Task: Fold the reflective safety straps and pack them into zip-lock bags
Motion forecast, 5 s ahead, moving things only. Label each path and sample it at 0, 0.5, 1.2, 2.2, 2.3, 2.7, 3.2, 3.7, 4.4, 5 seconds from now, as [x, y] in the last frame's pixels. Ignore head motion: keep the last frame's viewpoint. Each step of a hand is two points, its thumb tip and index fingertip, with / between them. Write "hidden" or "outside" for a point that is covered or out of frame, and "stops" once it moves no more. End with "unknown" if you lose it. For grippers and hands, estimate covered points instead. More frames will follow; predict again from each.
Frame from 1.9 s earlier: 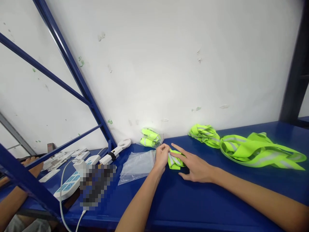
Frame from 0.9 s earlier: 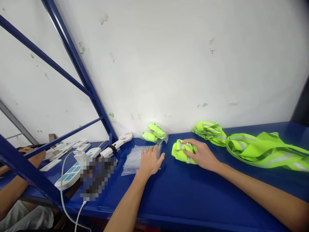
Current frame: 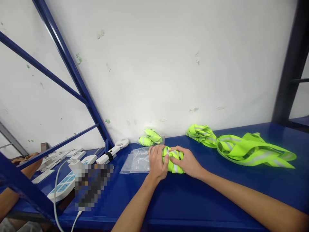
folded neon reflective strap: [173, 160] [175, 162] [175, 164] [176, 161] [176, 159] [179, 160] [180, 160] [179, 160] stops
clear zip-lock bag: [144, 160] [144, 161] [143, 161] [151, 153] [153, 149] [153, 154] [154, 157] [152, 158] [156, 162] [154, 162]
left hand: [167, 154]/[167, 148] [171, 158]/[171, 149] [171, 159]/[172, 151] [172, 160]/[175, 154] [169, 159]/[172, 155] [172, 171]/[168, 145] [177, 176]/[172, 148] [179, 176]/[170, 147] [180, 168]/[175, 152] [177, 165]/[175, 149]
right hand: [171, 157]/[169, 152] [172, 160]/[169, 154] [173, 164]/[171, 159] [173, 159]/[172, 154] [175, 157]/[174, 152] [178, 156]/[177, 152] [178, 156]/[177, 152] [176, 156]/[175, 152] [178, 164]/[173, 158] [174, 161]/[175, 155]

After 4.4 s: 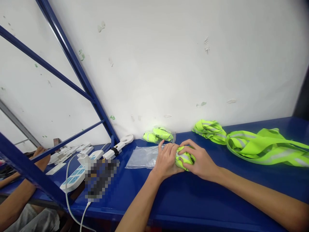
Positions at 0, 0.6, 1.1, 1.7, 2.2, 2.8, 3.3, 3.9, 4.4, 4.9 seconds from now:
folded neon reflective strap: [184, 158] [182, 157] [181, 159] [183, 160] [183, 165] [182, 162] [180, 160] [183, 161] [181, 164] [181, 165]
clear zip-lock bag: [161, 158] [159, 158] [156, 160] [161, 159] [161, 162] [160, 162] [160, 162] [161, 161] [165, 161] [169, 162]
left hand: [186, 164]/[181, 148] [183, 161]/[180, 145] [184, 167]/[179, 146] [191, 176]/[182, 143] [185, 178]/[183, 148] [189, 178]/[182, 147] [181, 165]/[181, 150] [182, 169]/[186, 148] [177, 167]/[182, 150] [181, 170]/[187, 153]
right hand: [184, 161]/[178, 154] [180, 158]/[180, 152] [180, 165]/[174, 141] [179, 157]/[175, 145] [183, 162]/[173, 146] [181, 157]/[176, 145] [180, 165]/[173, 144] [179, 164]/[175, 144] [187, 160]/[175, 153] [183, 160]/[174, 158]

